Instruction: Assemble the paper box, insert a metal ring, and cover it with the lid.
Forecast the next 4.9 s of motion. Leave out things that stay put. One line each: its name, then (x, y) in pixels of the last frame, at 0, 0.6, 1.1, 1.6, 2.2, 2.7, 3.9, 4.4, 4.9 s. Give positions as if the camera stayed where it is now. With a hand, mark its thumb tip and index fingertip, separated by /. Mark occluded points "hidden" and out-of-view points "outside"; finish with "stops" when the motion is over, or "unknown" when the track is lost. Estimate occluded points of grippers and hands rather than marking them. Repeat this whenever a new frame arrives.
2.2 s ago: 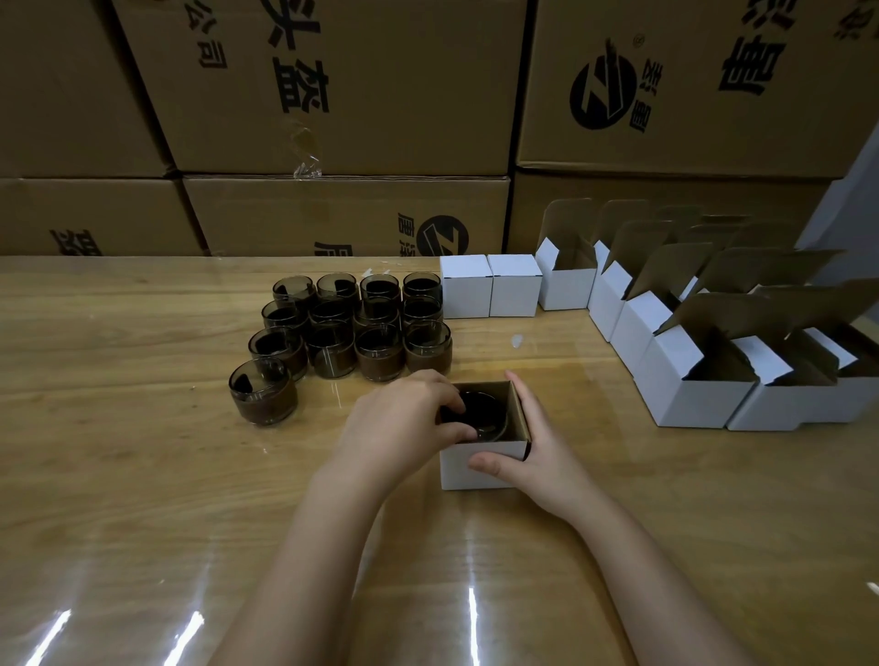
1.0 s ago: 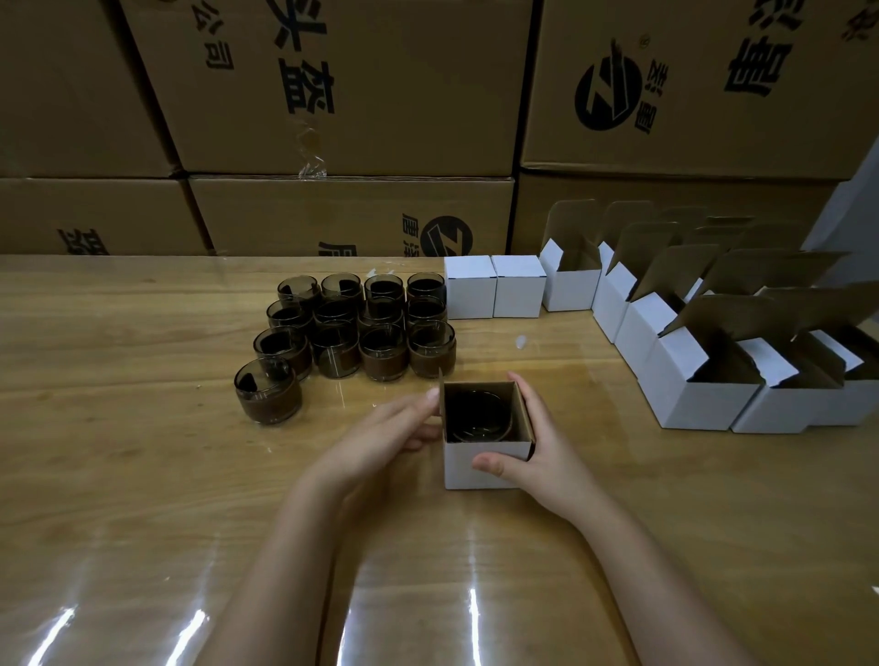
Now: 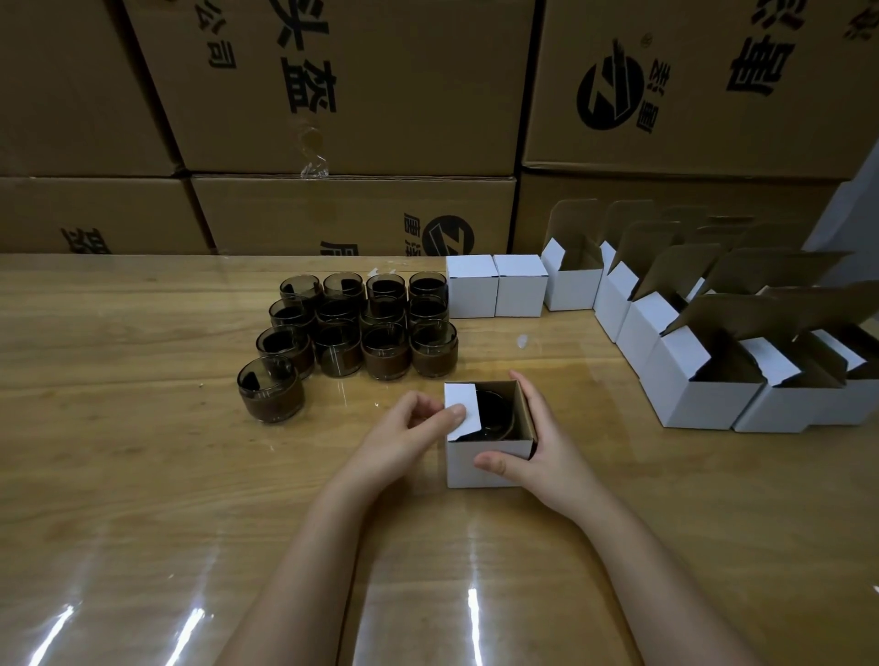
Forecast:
left hand: (463, 408)/(450, 414) (457, 411)/(457, 398) (455, 409)/(458, 380) (462, 412)/(456, 368) (459, 410)/(457, 366) (459, 411)/(458, 368) (466, 426)/(460, 390) (469, 422)/(463, 385) (480, 444)/(465, 381)
right hand: (471, 458)/(505, 362) (557, 380)/(532, 362) (528, 399)/(517, 388) (515, 404)/(508, 384) (509, 402)/(506, 377) (509, 402)/(510, 366) (503, 422)/(501, 406) (503, 419)/(489, 399) (485, 450)/(487, 380)

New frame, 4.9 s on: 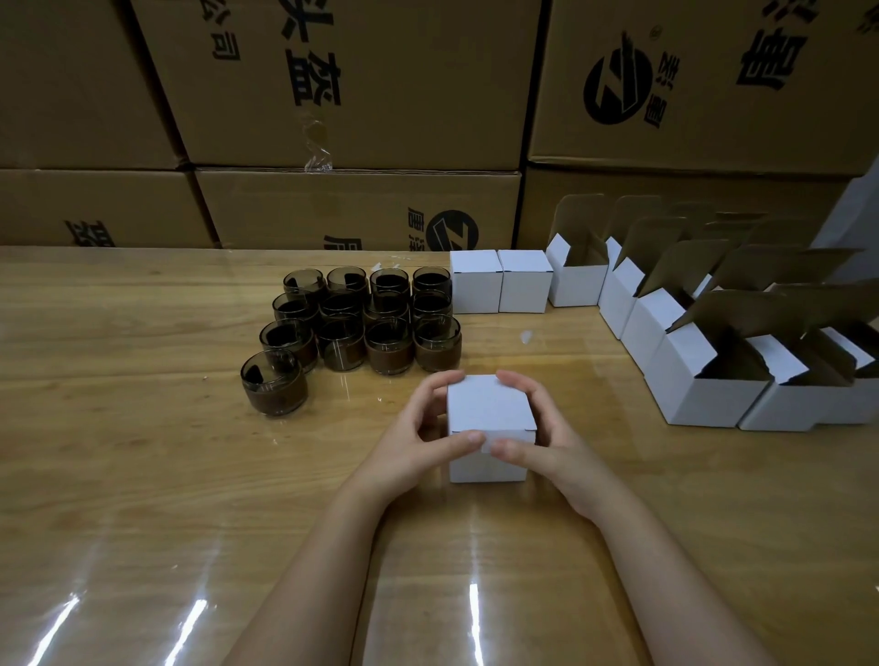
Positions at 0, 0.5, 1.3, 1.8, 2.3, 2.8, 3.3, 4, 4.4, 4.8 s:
left hand: (483, 439)/(469, 376) (479, 444)/(467, 369) (489, 454)/(458, 354) (492, 451)/(463, 357) (475, 414)/(465, 361) (468, 409)/(464, 367) (457, 418)/(466, 366) (456, 418)/(474, 382) (456, 403)/(475, 384) (476, 426)/(467, 379)
right hand: (489, 445)/(491, 375) (498, 448)/(493, 376) (504, 414)/(500, 385) (498, 411)/(502, 388) (497, 411)/(502, 395) (503, 419)/(501, 404) (505, 414)/(497, 410) (503, 414)/(494, 409) (505, 409)/(499, 409) (508, 410)/(507, 401)

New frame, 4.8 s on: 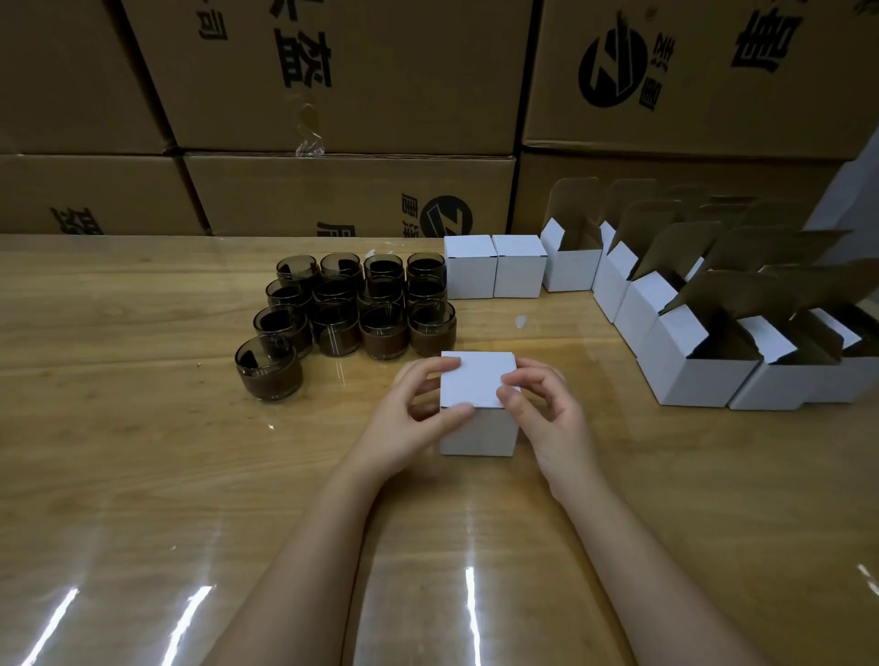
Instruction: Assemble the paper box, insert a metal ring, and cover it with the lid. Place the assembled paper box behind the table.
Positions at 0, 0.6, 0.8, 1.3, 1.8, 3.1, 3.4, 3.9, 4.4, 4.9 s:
small white paper box: (478, 404) (482, 377) (482, 364) (491, 316) (465, 272) (470, 266) stops
small white paper box: (571, 250) (571, 250) (571, 250) (571, 250) (571, 250) (569, 245) (570, 242) (567, 201) (475, 353) (476, 382)
left hand: (471, 407)/(462, 361) (461, 414)/(448, 378) (452, 406)/(454, 373) (447, 400)/(454, 372) (446, 397)/(457, 372) (447, 400)/(459, 381) (447, 399)/(459, 380) (448, 394)/(458, 377) (442, 373)/(443, 348) (455, 365)/(430, 333)
right hand: (502, 391)/(502, 382) (486, 397)/(504, 360) (487, 401)/(518, 350) (505, 350)/(511, 294) (479, 301)/(480, 260) (581, 281)/(569, 269) (570, 285)/(554, 274) (551, 266)/(543, 243) (456, 407)/(450, 387) (513, 366)/(534, 337)

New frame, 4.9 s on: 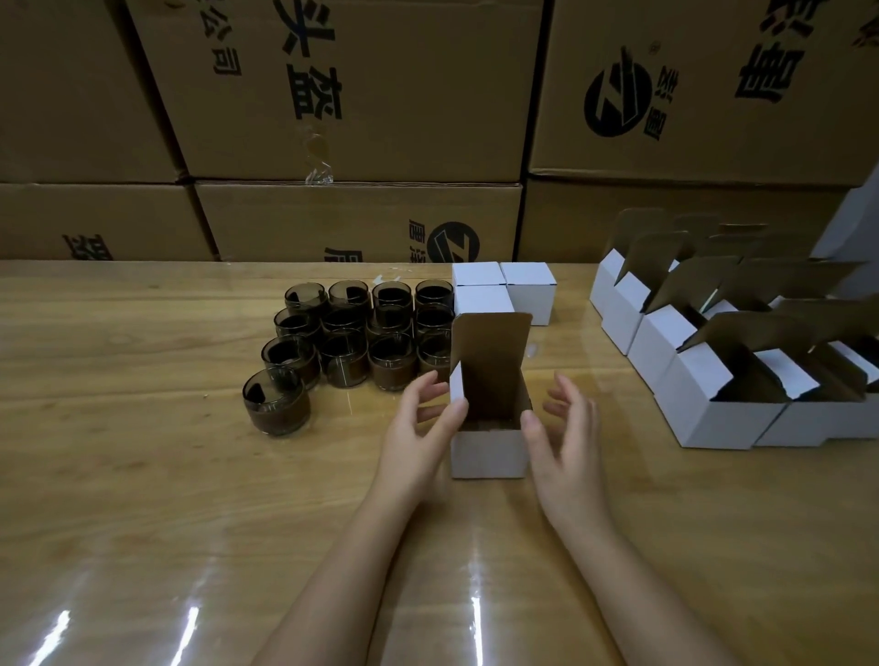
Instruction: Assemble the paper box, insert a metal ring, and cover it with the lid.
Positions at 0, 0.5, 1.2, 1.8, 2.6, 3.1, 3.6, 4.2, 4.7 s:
left hand: (468, 404)/(440, 367) (460, 403)/(436, 365) (424, 411)/(429, 360) (453, 391)/(441, 392) (451, 398)/(450, 407) stops
right hand: (527, 404)/(547, 372) (501, 421)/(521, 374) (495, 415)/(519, 381) (501, 420)/(522, 377) (517, 406)/(525, 377) (541, 399)/(539, 361) (562, 403)/(567, 362) (546, 433)/(517, 374) (575, 423)/(543, 400)

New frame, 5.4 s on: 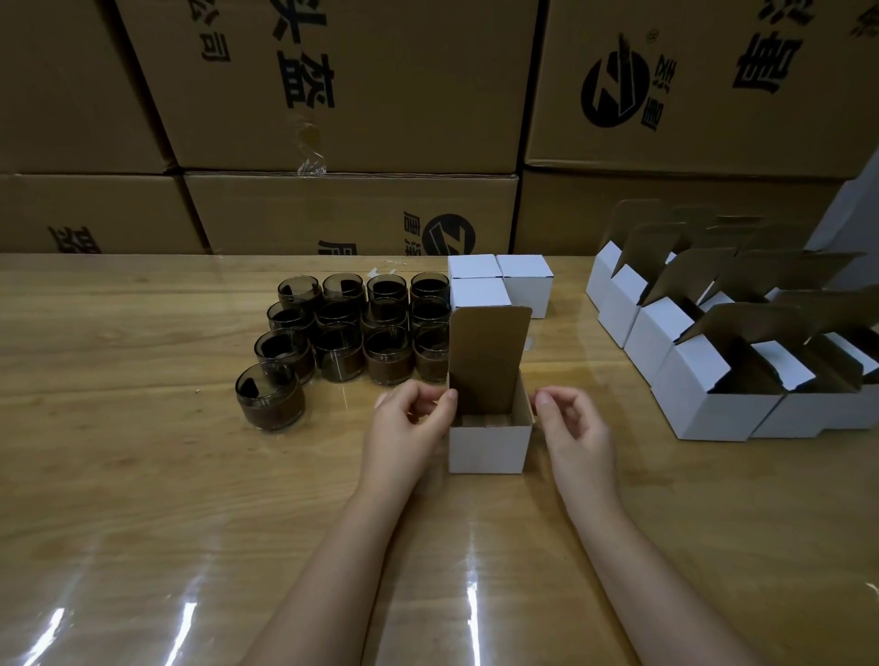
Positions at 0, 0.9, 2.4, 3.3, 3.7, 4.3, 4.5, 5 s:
left hand: (452, 392)/(449, 406) (459, 415)/(467, 368) (459, 422)/(465, 370) (511, 477)/(444, 354) (496, 465)/(445, 358) (496, 470)/(439, 356) (496, 466)/(440, 359) (482, 451)/(437, 353)
right hand: (538, 396)/(535, 392) (539, 413)/(523, 367) (507, 409)/(510, 360) (481, 422)/(518, 350) (467, 452)/(519, 353) (467, 459)/(509, 365) stops

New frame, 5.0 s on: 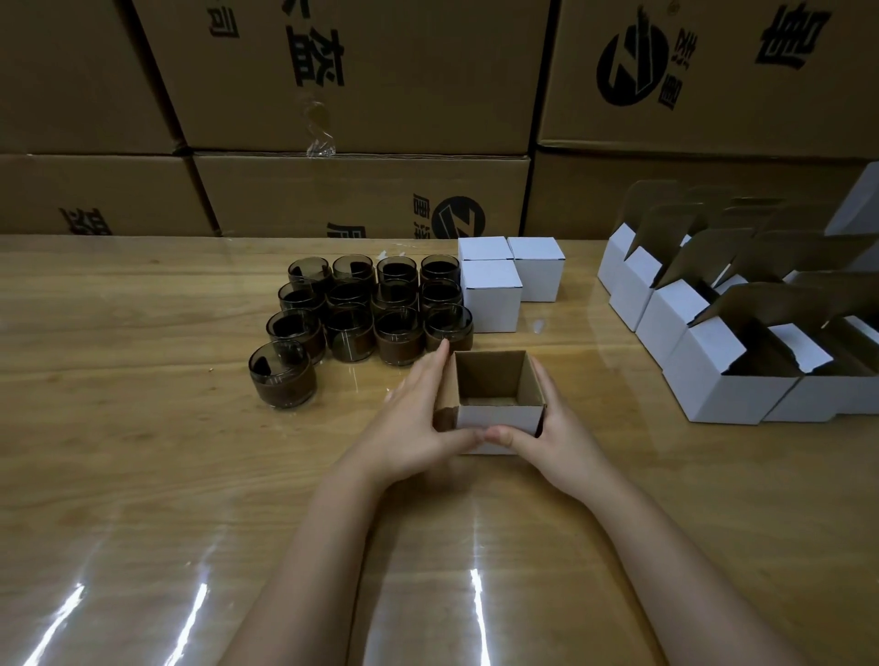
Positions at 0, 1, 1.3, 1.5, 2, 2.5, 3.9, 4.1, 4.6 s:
dark glossy ring-shaped cup: (283, 375) (289, 321) (457, 318) (495, 357) (492, 382) stops
left hand: (493, 429)/(448, 333) (323, 333)/(248, 296) (478, 346)/(434, 280) (520, 381)/(479, 309) (518, 388)/(492, 352) (518, 409)/(506, 403) (438, 355)/(461, 366) (470, 360)/(471, 383) (469, 375)/(468, 375)

